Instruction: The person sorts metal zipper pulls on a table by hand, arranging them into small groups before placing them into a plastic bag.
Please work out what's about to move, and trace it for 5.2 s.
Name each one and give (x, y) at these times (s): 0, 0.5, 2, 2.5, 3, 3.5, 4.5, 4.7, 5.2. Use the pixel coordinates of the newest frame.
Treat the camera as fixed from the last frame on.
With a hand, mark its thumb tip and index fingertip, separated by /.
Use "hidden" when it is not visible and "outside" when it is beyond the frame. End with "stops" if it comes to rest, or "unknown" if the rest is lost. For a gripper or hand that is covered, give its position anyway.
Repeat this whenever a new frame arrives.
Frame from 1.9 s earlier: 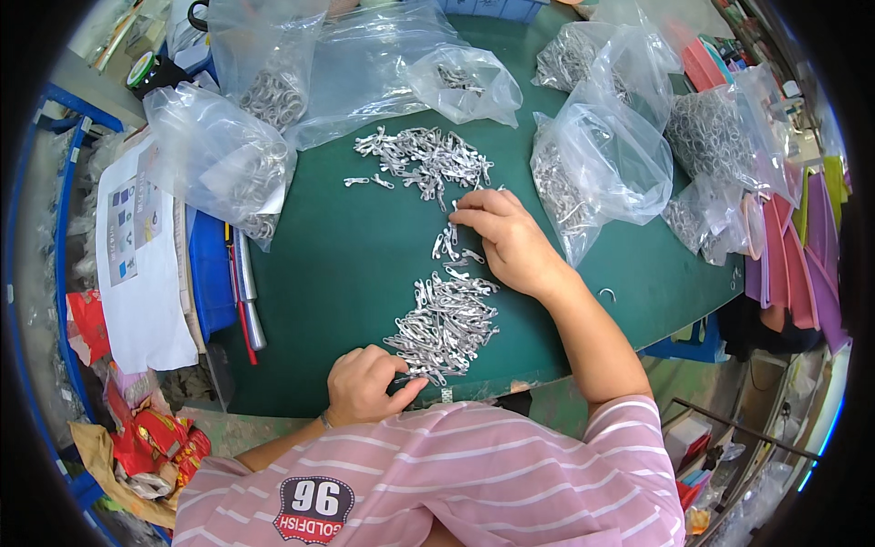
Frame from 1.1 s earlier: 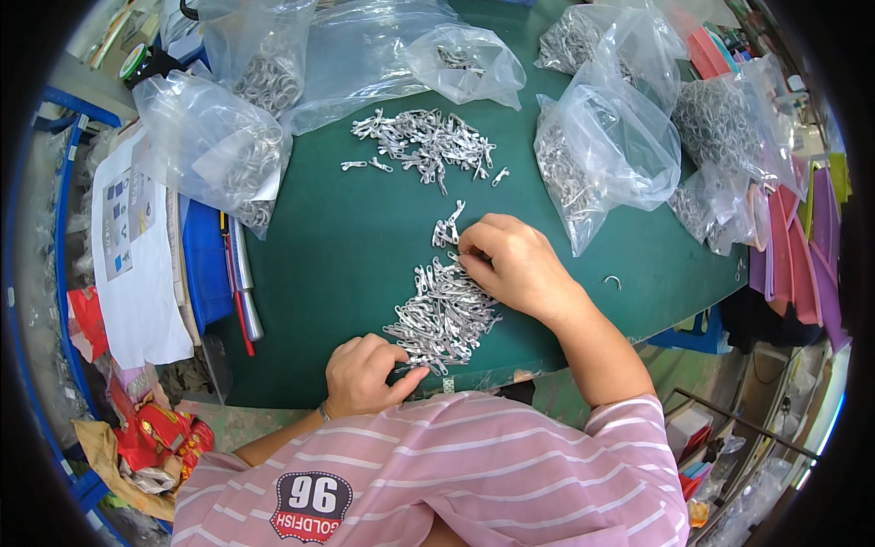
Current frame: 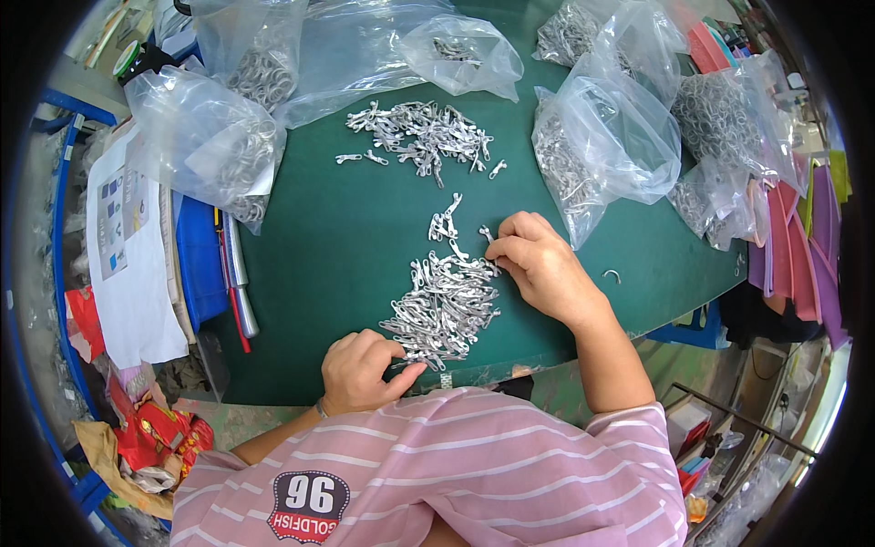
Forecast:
right hand: (504, 262)/(494, 254) (466, 283)/(449, 264) (477, 218)/(471, 210) (455, 232)/(453, 214) (481, 235)/(477, 225) (480, 225)/(475, 218) (451, 222)/(439, 212) (458, 221)/(442, 211) (476, 209)/(469, 199)

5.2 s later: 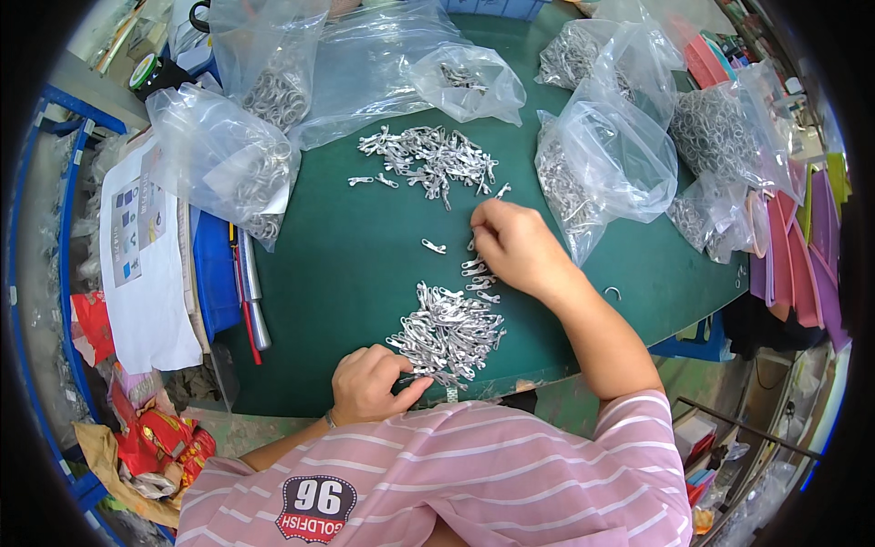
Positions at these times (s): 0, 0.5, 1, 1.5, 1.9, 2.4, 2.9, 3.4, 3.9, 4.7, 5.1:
right hand: (482, 230)/(474, 221) (492, 247)/(477, 239) (464, 246)/(457, 245) (510, 246)/(476, 227) (491, 204)/(463, 177) (495, 246)/(475, 236) (488, 269)/(485, 268) (499, 210)/(489, 202) (499, 225)/(493, 215) (453, 252)/(442, 245) (493, 246)/(482, 234)

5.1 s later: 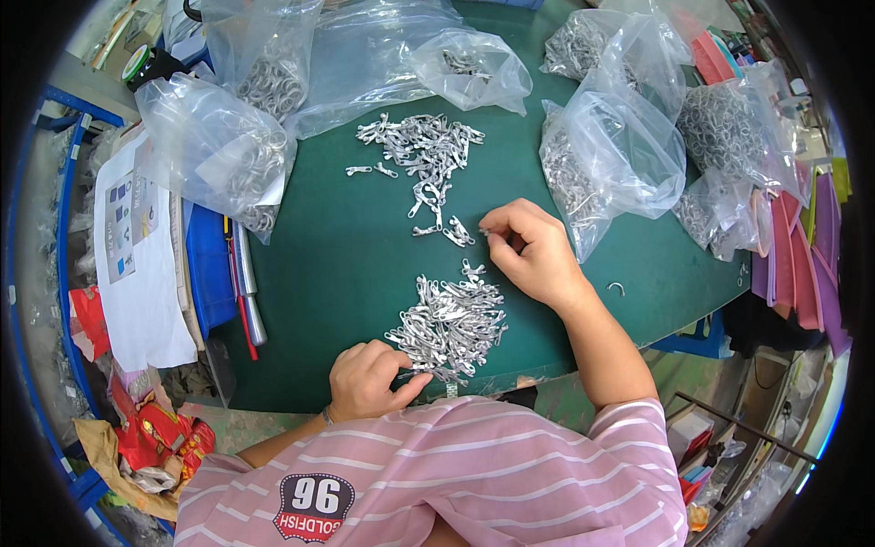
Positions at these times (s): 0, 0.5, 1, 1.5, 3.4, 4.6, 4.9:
right hand: (495, 239)/(483, 226) (507, 250)/(493, 244) (493, 268)/(484, 261) (467, 241)/(459, 230) (485, 256)/(480, 247) (476, 242)/(464, 234) (434, 240)/(428, 232)

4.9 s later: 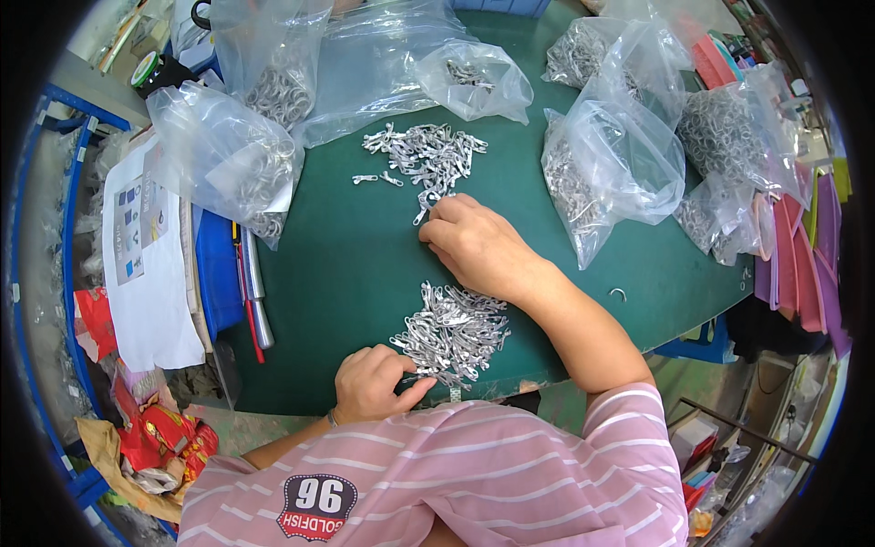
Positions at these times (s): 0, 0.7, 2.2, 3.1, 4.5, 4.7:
pile of metal zipper pulls: (453, 335) (453, 335) (453, 335) (437, 311) (454, 330) (454, 330)
open clear plastic bag of zipper pulls: (611, 171) (611, 171) (611, 171) (611, 171) (591, 165) (617, 183)
left hand: (429, 380)/(409, 372) (429, 379)/(409, 371) (429, 379)/(409, 372) (452, 301)/(422, 245) (612, 148)/(608, 156) (636, 166)/(622, 155)
right hand: (439, 247)/(432, 239) (501, 226)/(490, 218) (487, 274)/(463, 262) (425, 321)/(414, 268) (593, 237)/(583, 206) (586, 260)/(587, 236)

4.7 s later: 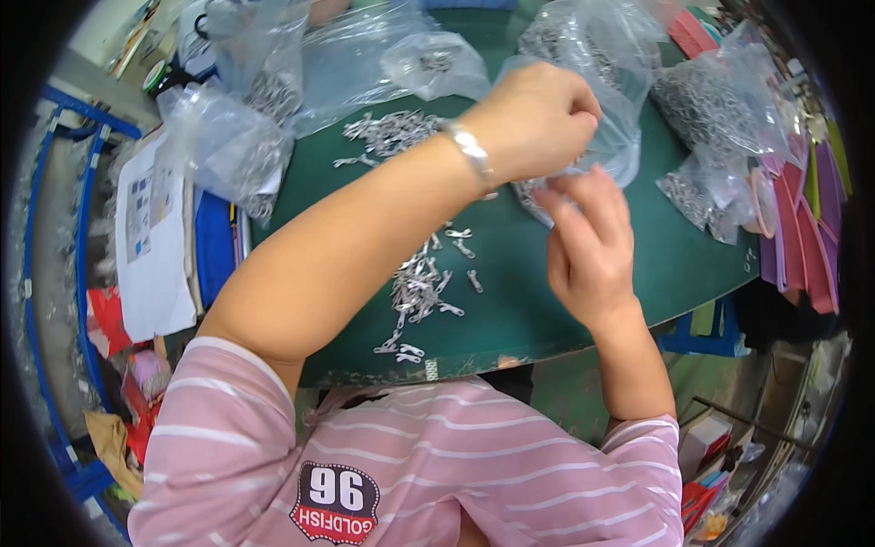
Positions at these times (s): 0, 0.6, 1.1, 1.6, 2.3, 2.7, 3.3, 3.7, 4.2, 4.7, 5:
pile of metal zipper pulls: (417, 290) (404, 297) (415, 265) (421, 268) (421, 268) (425, 316) (426, 322) (422, 303) stops
pile of metal zipper pulls: (392, 134) hidden hidden (407, 145) (416, 169) (406, 168) stops
open clear plastic bag of zipper pulls: (581, 148) (565, 141) (565, 141) (558, 144) (571, 146) stops
left hand: (592, 124)/(581, 118) (414, 276)/(385, 223) (369, 243)/(366, 217) (358, 119)/(361, 112) (405, 162)/(409, 138) (402, 299)/(406, 284) (397, 384)/(411, 334) (415, 308)/(408, 292) (400, 278)/(399, 258) (395, 270)/(397, 257) (403, 275)/(403, 258)
right hand: (551, 222)/(542, 192) (389, 325)/(378, 234) (407, 254)/(407, 243) (567, 112)/(574, 109) (436, 194)/(426, 156) (443, 301)/(418, 285) (451, 347)/(439, 300) (439, 270)/(434, 257) (456, 260)/(452, 250) (436, 266)/(429, 256) (441, 268)/(432, 260)

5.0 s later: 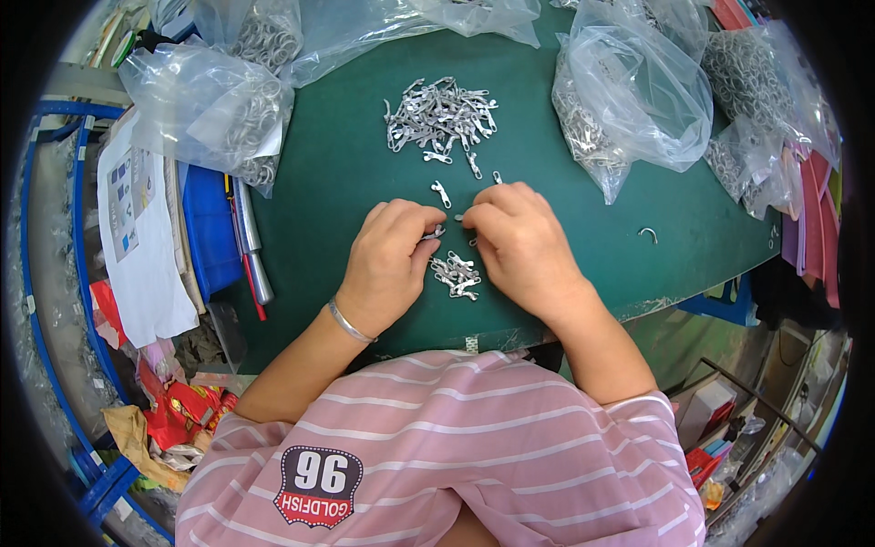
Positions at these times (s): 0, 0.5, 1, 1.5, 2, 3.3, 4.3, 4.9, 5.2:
left hand: (436, 240)/(437, 222) (431, 247)/(438, 241) (431, 226)/(440, 216) (438, 206)/(443, 198) (429, 207)/(431, 198) (436, 206)/(438, 197) (438, 216)/(445, 209) (442, 217)/(445, 205) (444, 268)/(451, 257)
right hand: (480, 232)/(471, 223) (503, 213)/(498, 205) (491, 240)/(486, 227) (502, 196)/(500, 185) (532, 195)/(533, 186) (502, 191)/(492, 180) (503, 173)/(499, 167) (525, 174)/(512, 161) (493, 271)/(464, 256)

